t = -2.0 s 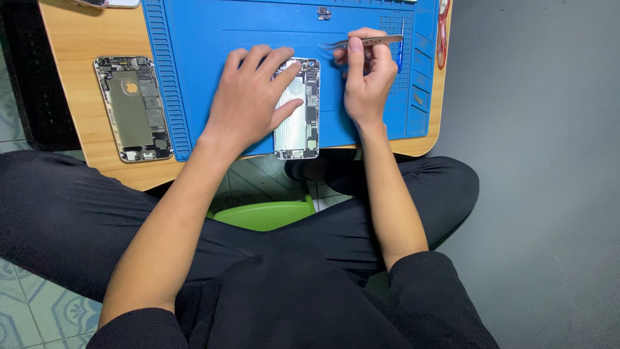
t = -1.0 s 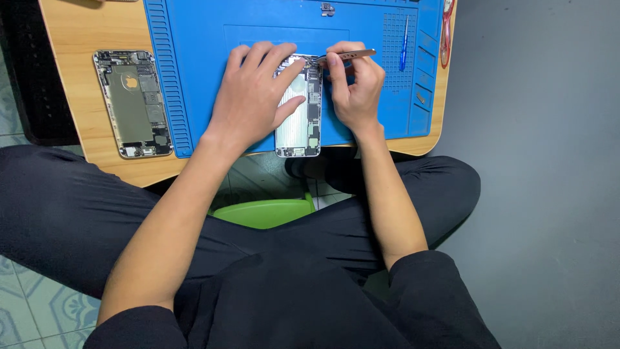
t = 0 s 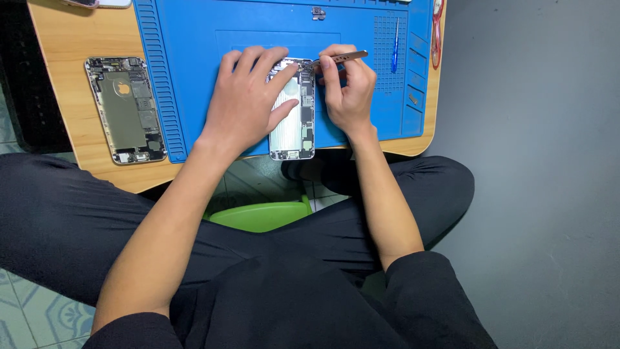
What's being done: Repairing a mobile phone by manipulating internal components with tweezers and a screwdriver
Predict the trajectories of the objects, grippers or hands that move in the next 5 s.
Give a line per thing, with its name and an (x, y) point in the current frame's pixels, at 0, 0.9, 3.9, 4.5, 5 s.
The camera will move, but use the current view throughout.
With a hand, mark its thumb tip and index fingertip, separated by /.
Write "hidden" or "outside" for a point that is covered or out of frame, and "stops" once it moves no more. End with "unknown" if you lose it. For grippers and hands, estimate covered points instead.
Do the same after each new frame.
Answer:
left hand: (294, 102)/(293, 66) (295, 101)/(292, 64) (185, 327)/(172, 316) (185, 308)/(175, 295) (177, 310)/(168, 296)
right hand: (327, 58)/(322, 64) (326, 58)/(321, 62) (328, 54)/(321, 48) stops

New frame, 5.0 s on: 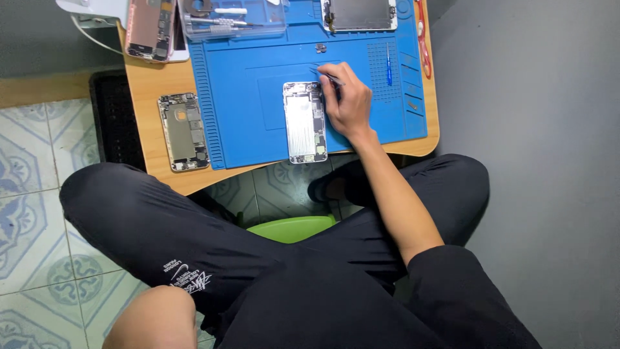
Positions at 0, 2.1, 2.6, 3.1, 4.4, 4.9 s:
right hand: (324, 77)/(319, 73) (334, 74)/(325, 69) (326, 76)/(320, 69) (332, 79)/(325, 74) (324, 80)/(322, 82) (324, 81)/(325, 90)

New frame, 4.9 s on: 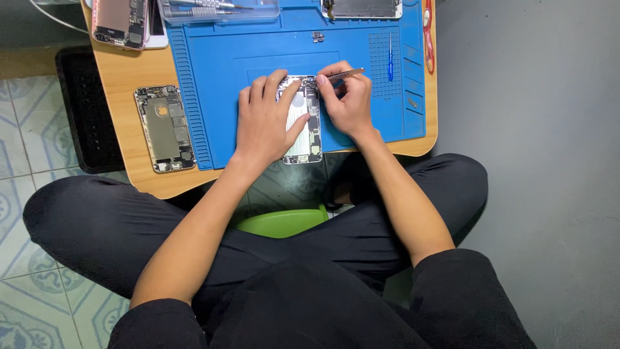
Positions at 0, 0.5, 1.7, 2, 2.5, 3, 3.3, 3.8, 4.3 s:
curved metal tweezers: (339, 76) (340, 74) (333, 79) (336, 80) (335, 79) (334, 78) (342, 75) (350, 60) (350, 60)
right hand: (320, 75)/(320, 84) (320, 73)/(319, 83) (320, 71)/(316, 79) (321, 71)/(318, 79) (320, 72)/(317, 80) (319, 72)/(316, 81) (328, 67)/(324, 72) (370, 70)/(354, 65) (384, 57)/(398, 48)

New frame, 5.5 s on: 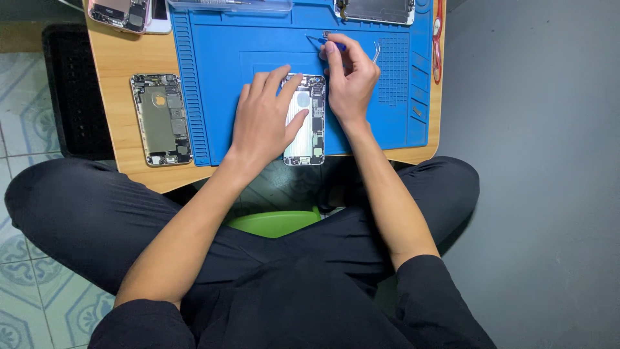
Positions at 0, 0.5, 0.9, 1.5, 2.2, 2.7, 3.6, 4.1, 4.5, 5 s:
small blue screwdriver: (329, 43) (346, 52) (345, 69) (353, 72) (352, 73) (351, 72) (325, 66) (324, 67) stops
left hand: (305, 109)/(300, 76) (299, 88)/(294, 65) (307, 85)/(308, 71) (308, 86)/(311, 77) (307, 89)/(308, 85) (309, 89)/(303, 72) (305, 106)/(300, 81) stops
right hand: (330, 44)/(327, 38) (354, 47)/(347, 48) (353, 64)/(346, 66) (358, 67)/(350, 70) (355, 68)/(346, 73) (354, 66)/(345, 72) (320, 62)/(321, 64) (318, 62)/(319, 65) (316, 64)/(319, 66) (313, 64)/(317, 66)

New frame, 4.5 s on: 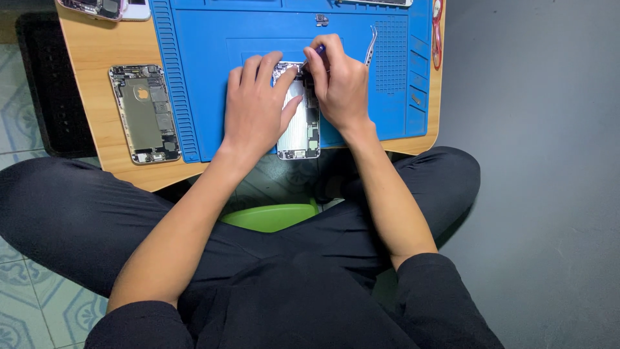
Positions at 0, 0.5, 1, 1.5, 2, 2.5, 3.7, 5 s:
small blue screwdriver: (315, 55) (313, 55) (314, 55) (307, 57) (305, 59) (315, 57) (336, 41) (334, 52)
left hand: (299, 97)/(293, 68) (299, 96)/(292, 70) (299, 97)/(292, 71) (299, 98)/(293, 70) (298, 99)/(292, 71) (298, 98)/(293, 68) (298, 96)/(299, 68) (297, 70)/(295, 57)
right hand: (309, 51)/(312, 53) (305, 51)/(310, 54) (302, 45)/(307, 24) (307, 46)/(305, 25) (302, 51)/(303, 42) (305, 48)/(310, 42) (335, 29)/(341, 24) (347, 42)/(336, 47)

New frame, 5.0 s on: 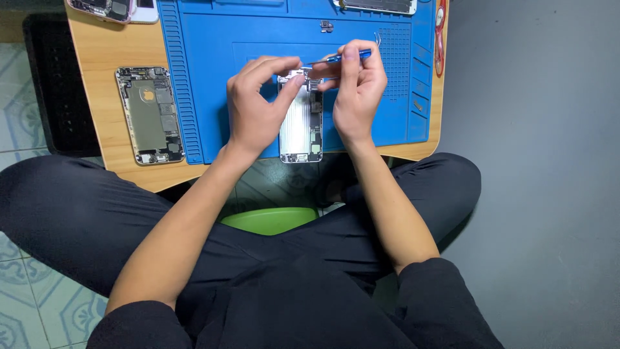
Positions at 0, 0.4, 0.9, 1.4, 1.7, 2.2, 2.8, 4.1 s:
small blue screwdriver: (339, 58) (339, 66) (340, 72) (340, 74) (340, 71) (370, 58) (382, 48) (341, 72)
open silver phone chassis: (300, 114) (300, 114) (300, 114) (300, 114) (300, 114) (300, 114) (295, 117) (284, 64)
left hand: (302, 76)/(301, 63) (306, 81)/(305, 71) (307, 84)/(308, 76) (307, 85)/(306, 76) (306, 86)/(302, 65) (322, 162)/(306, 132) (282, 158)/(288, 149) (290, 100)/(276, 63)
right hand: (352, 49)/(341, 53) (349, 57)/(340, 63) (352, 61)/(343, 68) (352, 63)/(340, 69) (352, 62)/(341, 68) (384, 49)/(370, 55) (399, 41)/(383, 46) (343, 62)/(338, 69)

